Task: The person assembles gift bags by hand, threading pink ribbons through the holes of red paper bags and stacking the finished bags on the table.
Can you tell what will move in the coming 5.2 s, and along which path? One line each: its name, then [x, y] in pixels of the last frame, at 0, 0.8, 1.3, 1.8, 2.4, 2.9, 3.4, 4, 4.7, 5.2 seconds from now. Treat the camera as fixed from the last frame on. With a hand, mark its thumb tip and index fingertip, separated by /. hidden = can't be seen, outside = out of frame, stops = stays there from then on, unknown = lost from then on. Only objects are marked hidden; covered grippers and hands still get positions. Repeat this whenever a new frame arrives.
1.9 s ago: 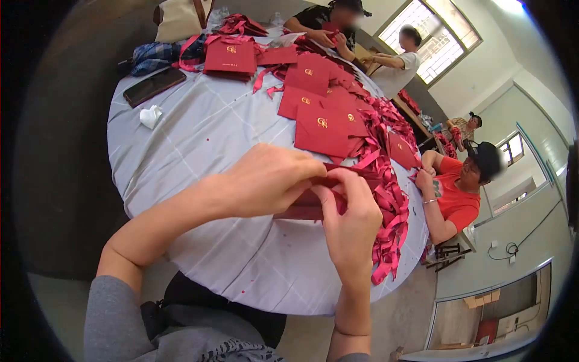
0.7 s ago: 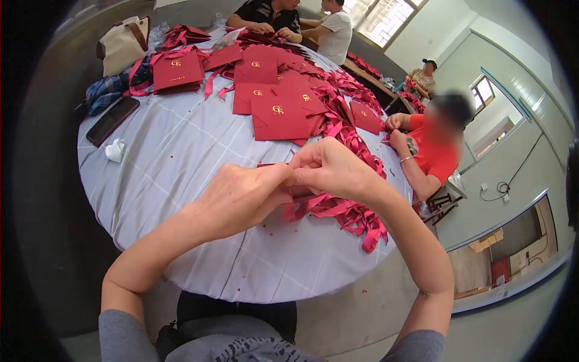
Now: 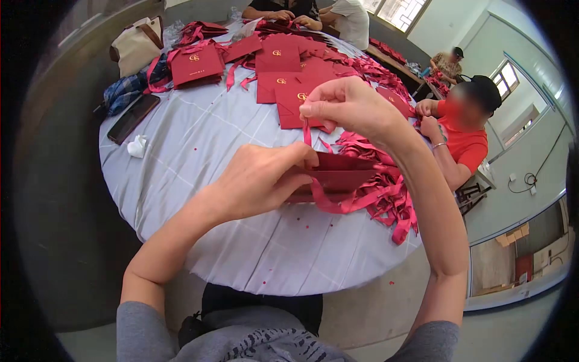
red paper gift bag with gold logo: [329, 177] [290, 166] [279, 150] [294, 153] [297, 149] [301, 159] [308, 169] [315, 171] [329, 168] [324, 171]
pink satin ribbon: [326, 201] [307, 162] [310, 146] [342, 142] [345, 178] [312, 175] [314, 172] [318, 173] [330, 190] [330, 193]
left hand: [303, 181]/[312, 165] [284, 140]/[285, 132] [271, 125]/[268, 122] [281, 128]/[281, 125] [274, 126]/[279, 120] [306, 132]/[310, 124] [314, 136]/[316, 128] [321, 143]/[327, 133] [327, 153]/[340, 142] [326, 156]/[342, 145]
right hand: [301, 112]/[305, 119] [308, 130]/[318, 129] [345, 166]/[343, 164] [397, 149]/[397, 141] [365, 162]/[355, 164] [336, 154]/[327, 153] [341, 150]/[340, 155] [339, 153]/[343, 164] [346, 157]/[347, 179] [348, 157]/[352, 180]

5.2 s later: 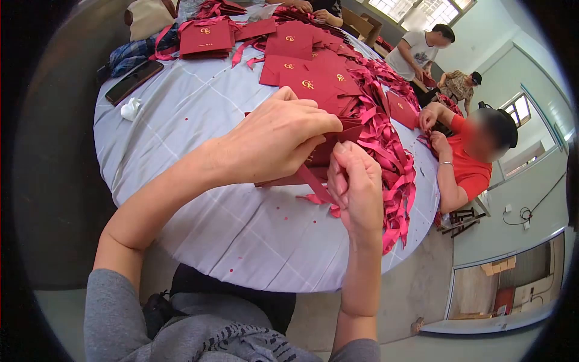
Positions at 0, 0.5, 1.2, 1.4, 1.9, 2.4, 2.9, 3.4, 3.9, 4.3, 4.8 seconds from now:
red paper gift bag with gold logo: [312, 158] [320, 160] [316, 171] [319, 172] [330, 177] [333, 179] [332, 175] [329, 172] [323, 171] [296, 154] [294, 154]
pink satin ribbon: [315, 184] [318, 188] [313, 203] [317, 205] [328, 213] [362, 141] [374, 151] [391, 153] [377, 151] [325, 148] [309, 147]
left hand: [316, 142]/[336, 132] [314, 148]/[335, 140] [316, 152]/[329, 139] [318, 157]/[330, 141] [320, 163]/[336, 153] [324, 165]/[333, 162] [321, 162]/[330, 157] [307, 151]/[338, 147] [300, 149]/[342, 136] [286, 74]/[272, 80] [298, 108]/[299, 117]
right hand: [340, 147]/[341, 172] [336, 146]/[330, 166] [344, 143]/[348, 142] [353, 144]/[359, 143] [344, 158]/[343, 157] [378, 86]/[370, 102] [361, 155]/[334, 133] [355, 166]/[351, 155] [350, 163]/[348, 146] [343, 145]/[345, 136] [339, 139]/[337, 128]

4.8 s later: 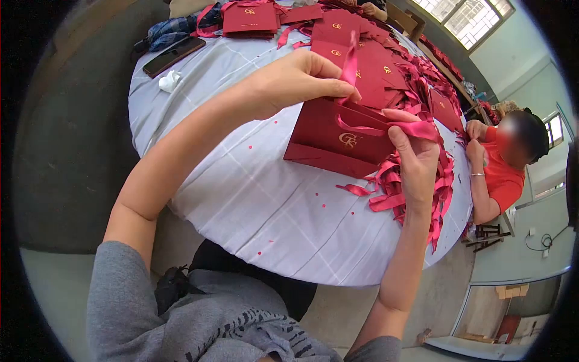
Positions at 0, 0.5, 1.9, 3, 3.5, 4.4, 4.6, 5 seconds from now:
red paper gift bag with gold logo: [342, 138] [327, 169] [306, 217] hidden [308, 218] [310, 219] [310, 222] [315, 233]
pink satin ribbon: [364, 129] [362, 128] [315, 178] [319, 181] [320, 183] [321, 181] stops
left hand: [351, 90]/[351, 100] [330, 89]/[339, 94] [323, 255]/[354, 217] unknown
right hand: [390, 128]/[389, 116] [379, 132]/[374, 113] [325, 160]/[335, 150] [341, 147]/[344, 141] [350, 128]/[365, 123] [344, 152]/[354, 147] [343, 136]/[360, 127] [307, 140]/[315, 142]

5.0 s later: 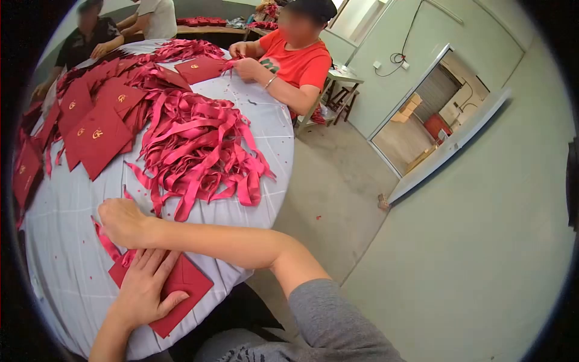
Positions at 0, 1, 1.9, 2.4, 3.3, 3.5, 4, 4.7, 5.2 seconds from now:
red paper gift bag with gold logo: [163, 288] [134, 260] [100, 260] [91, 233] [99, 218] [101, 223] [96, 224] [94, 229] [97, 230]
pink satin ribbon: [116, 252] hidden [79, 198] [65, 195] [57, 186] [61, 190] [56, 195] [56, 203] [57, 204]
pink satin ribbon: hidden hidden hidden hidden hidden [205, 175] [144, 174] [127, 249] [130, 256]
left hand: [188, 299]/[175, 252] [104, 244]/[97, 208] [59, 220]/[65, 193] [80, 234]/[74, 214] [64, 212]/[63, 210] [67, 215]/[66, 216] [65, 217]/[66, 213] [66, 214]/[72, 207] [69, 216]/[76, 207]
right hand: [106, 231]/[111, 224] [144, 223]/[134, 219] [108, 227]/[106, 218] [99, 213]/[92, 205] [186, 158]/[179, 153] [205, 171]/[204, 166] [138, 160]/[142, 153] [81, 207]/[87, 211] [84, 217]/[90, 216]

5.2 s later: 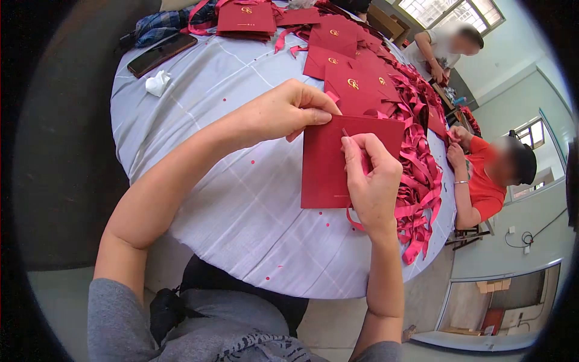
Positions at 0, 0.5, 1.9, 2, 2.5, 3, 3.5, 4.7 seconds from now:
red paper gift bag with gold logo: [342, 163] [344, 164] [376, 183] [376, 184] [367, 177] [379, 179] [360, 168] [367, 170]
pink satin ribbon: [332, 97] [337, 98] [374, 123] [374, 125] [370, 108] [365, 116] [365, 113] hidden
pink satin ribbon: [353, 215] [354, 216] [364, 214] [361, 213] [353, 205] [345, 185] [361, 207] [401, 173]
left hand: [331, 119]/[338, 121] [336, 124]/[343, 124] [347, 163]/[367, 148] [349, 163]/[368, 151] [357, 159]/[364, 137] [358, 166]/[382, 156] [363, 158]/[371, 149] [384, 128]/[388, 119]
right hand: [347, 141]/[351, 148] [347, 140]/[352, 149] [378, 152]/[376, 154] [378, 156]/[376, 157] [369, 127]/[364, 129] [390, 54]/[380, 59] [376, 178]/[380, 182] [446, 221]/[456, 209]

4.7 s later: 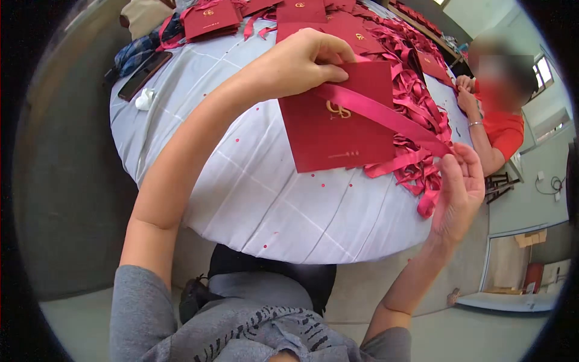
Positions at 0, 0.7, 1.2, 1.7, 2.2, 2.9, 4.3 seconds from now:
red paper gift bag with gold logo: [338, 118] [350, 135] [351, 132] [359, 142] [362, 147] [367, 156] [384, 158]
pink satin ribbon: hidden hidden hidden [297, 74] [301, 73] [313, 81] [325, 84]
pink satin ribbon: [380, 114] [361, 151] [352, 170] [353, 186] [366, 177] [387, 185] [413, 100]
left hand: [340, 71]/[345, 62] [358, 90]/[366, 84] [364, 97]/[372, 88] [373, 110]/[381, 98] [371, 119]/[385, 109] [370, 141]/[382, 118] [380, 146]/[383, 136]
right hand: [445, 158]/[454, 142] [394, 113]/[388, 106] [380, 106]/[377, 118] [391, 122]/[397, 141] [384, 122]/[382, 134] [397, 135]/[392, 130] [412, 109]/[392, 92]

